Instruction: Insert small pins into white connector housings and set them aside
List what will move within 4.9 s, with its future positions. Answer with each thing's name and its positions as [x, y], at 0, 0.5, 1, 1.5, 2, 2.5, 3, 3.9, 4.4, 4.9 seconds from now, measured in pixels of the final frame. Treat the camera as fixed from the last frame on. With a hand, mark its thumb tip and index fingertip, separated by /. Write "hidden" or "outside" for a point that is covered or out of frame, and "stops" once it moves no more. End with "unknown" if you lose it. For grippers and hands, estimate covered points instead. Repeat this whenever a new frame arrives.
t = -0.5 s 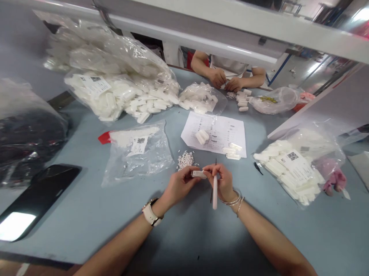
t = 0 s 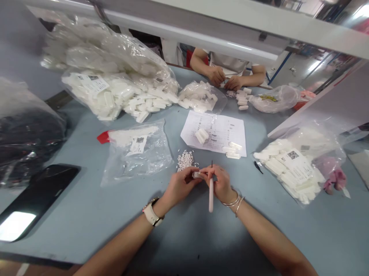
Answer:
white connector housing: [198, 175] [197, 175] [197, 175] [197, 175] [196, 174] [195, 174] [195, 175] [202, 178] [201, 181] [204, 185]
white-handled pick tool: [211, 192] [209, 194] [211, 193] [209, 195] [206, 197] [206, 198] [204, 199] [214, 184] [207, 181] [210, 179]
left hand: [200, 178]/[199, 172] [200, 178]/[200, 174] [200, 179]/[200, 174] [200, 178]/[200, 174] [199, 177]/[199, 174] [199, 177]/[198, 172] [197, 177]/[197, 174] [202, 181]/[202, 178] [203, 184]/[203, 182] [205, 189]/[204, 188]
right hand: [202, 174]/[207, 180] [204, 175]/[206, 184] [203, 174]/[206, 181] [204, 175]/[205, 183] [205, 178]/[203, 187] [204, 179]/[202, 188] [202, 181]/[201, 187] [211, 169]/[212, 172] [207, 172]/[204, 172] [205, 167]/[209, 170]

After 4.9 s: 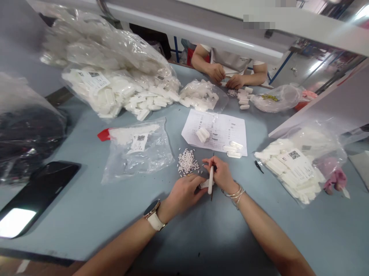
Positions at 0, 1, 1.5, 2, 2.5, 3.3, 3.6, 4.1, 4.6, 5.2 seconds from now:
white connector housing: [205, 184] [207, 190] [207, 190] [206, 182] [204, 177] [200, 178] stops
white-handled pick tool: [211, 178] [211, 184] [209, 185] [220, 177] [221, 182] [210, 191] [209, 192] [210, 193] [207, 196] [209, 190]
left hand: [206, 187]/[204, 187] [208, 192]/[206, 193] [206, 192]/[204, 193] [207, 186]/[204, 184] [205, 182]/[202, 177] [202, 178]/[199, 178] stops
right hand: [206, 166]/[210, 168] [204, 172]/[209, 174] [202, 174]/[207, 175] [206, 167]/[217, 167] [205, 171]/[217, 169] [203, 176]/[209, 180] [205, 176]/[208, 182] [207, 177]/[208, 183] [207, 179]/[205, 187] [204, 173]/[211, 178]

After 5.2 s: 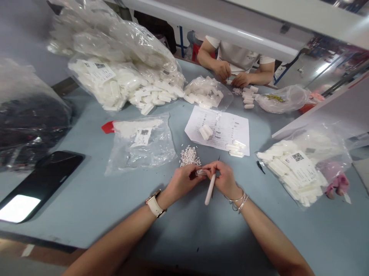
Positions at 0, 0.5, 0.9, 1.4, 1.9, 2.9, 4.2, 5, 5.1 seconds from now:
white connector housing: [201, 172] [200, 174] [200, 174] [198, 173] [209, 188] [203, 172] stops
white-handled pick tool: [210, 187] [208, 190] [209, 191] [204, 195] [209, 184] [221, 182] [209, 196] [227, 177] [220, 174]
left hand: [204, 175]/[201, 174] [201, 175]/[202, 174] [202, 177]/[202, 175] [199, 175]/[200, 175] [208, 192]/[203, 192] [205, 176]/[202, 172] [200, 175]/[201, 173] [200, 174]/[200, 170] [200, 174]/[200, 170]
right hand: [206, 171]/[212, 176] [205, 173]/[209, 180] [208, 175]/[209, 182] [205, 177]/[203, 183] [207, 169]/[209, 174] [209, 167]/[221, 168] [207, 176]/[209, 183] [215, 160]/[216, 162] [214, 161]/[214, 161]

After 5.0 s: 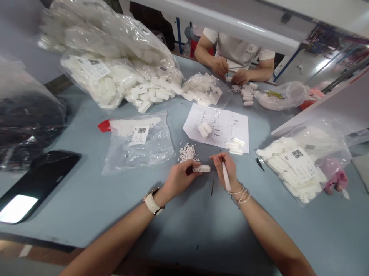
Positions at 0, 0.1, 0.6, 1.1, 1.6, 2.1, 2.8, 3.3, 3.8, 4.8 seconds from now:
white connector housing: [202, 169] [201, 169] [188, 154] [179, 147] [168, 141] [164, 138] [170, 141] [174, 144] [180, 147] [183, 149]
white-handled pick tool: [225, 175] [219, 172] [213, 174] [211, 181] stops
left hand: [199, 172]/[199, 168] [199, 172]/[199, 168] [190, 158]/[184, 153] [180, 150]/[179, 151] [169, 145]/[167, 147] [163, 142]/[162, 146] [169, 144]/[169, 147] [174, 146]/[173, 149] [179, 148]/[178, 149] [184, 151]/[183, 151]
right hand: [214, 158]/[215, 160] [213, 159]/[213, 159] [220, 161]/[211, 163] [206, 170]/[197, 172] [177, 183]/[175, 178] [180, 159]/[177, 150] [203, 160]/[200, 159] [201, 162]/[199, 161] [200, 163]/[199, 163] [205, 164]/[204, 167]

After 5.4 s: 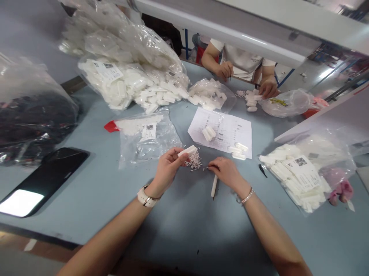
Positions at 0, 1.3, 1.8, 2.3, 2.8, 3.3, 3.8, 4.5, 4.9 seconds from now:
white connector housing: [187, 151] [194, 156] [200, 166] [201, 167] [201, 167] [201, 168] [202, 169] [202, 170] [198, 163]
left hand: [188, 153]/[187, 153] [195, 161]/[192, 156] [200, 170]/[199, 163] [202, 171]/[200, 164] [202, 171]/[201, 164] [203, 172]/[201, 167] [203, 172]/[201, 169] [202, 173]/[200, 170] [199, 166]/[195, 162]
right hand: [209, 167]/[207, 168] [210, 162]/[207, 163] [207, 162]/[205, 164] [205, 163]/[202, 165] [207, 163]/[203, 165] [206, 164]/[201, 167] [206, 167]/[204, 166] [203, 170]/[203, 164] [210, 159]/[207, 159]

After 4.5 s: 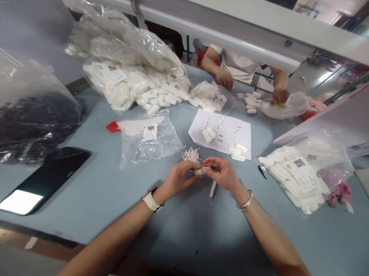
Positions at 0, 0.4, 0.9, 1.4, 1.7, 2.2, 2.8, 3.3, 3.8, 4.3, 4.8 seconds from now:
white connector housing: [202, 170] [198, 163] [194, 157] [194, 157] [194, 158] [198, 163] stops
left hand: [202, 173]/[200, 170] [199, 167]/[195, 163] [194, 160]/[190, 157] [194, 161]/[190, 157] [195, 162]/[190, 158] [198, 167]/[195, 164] stops
right hand: [203, 170]/[203, 165] [210, 159]/[207, 160] [204, 170]/[202, 170] [202, 166]/[200, 166] [203, 166]/[202, 167] [211, 160]/[207, 160] [210, 161]/[207, 158] [206, 165]/[201, 164] [208, 163]/[204, 159] [205, 165]/[199, 162] [210, 160]/[209, 159]

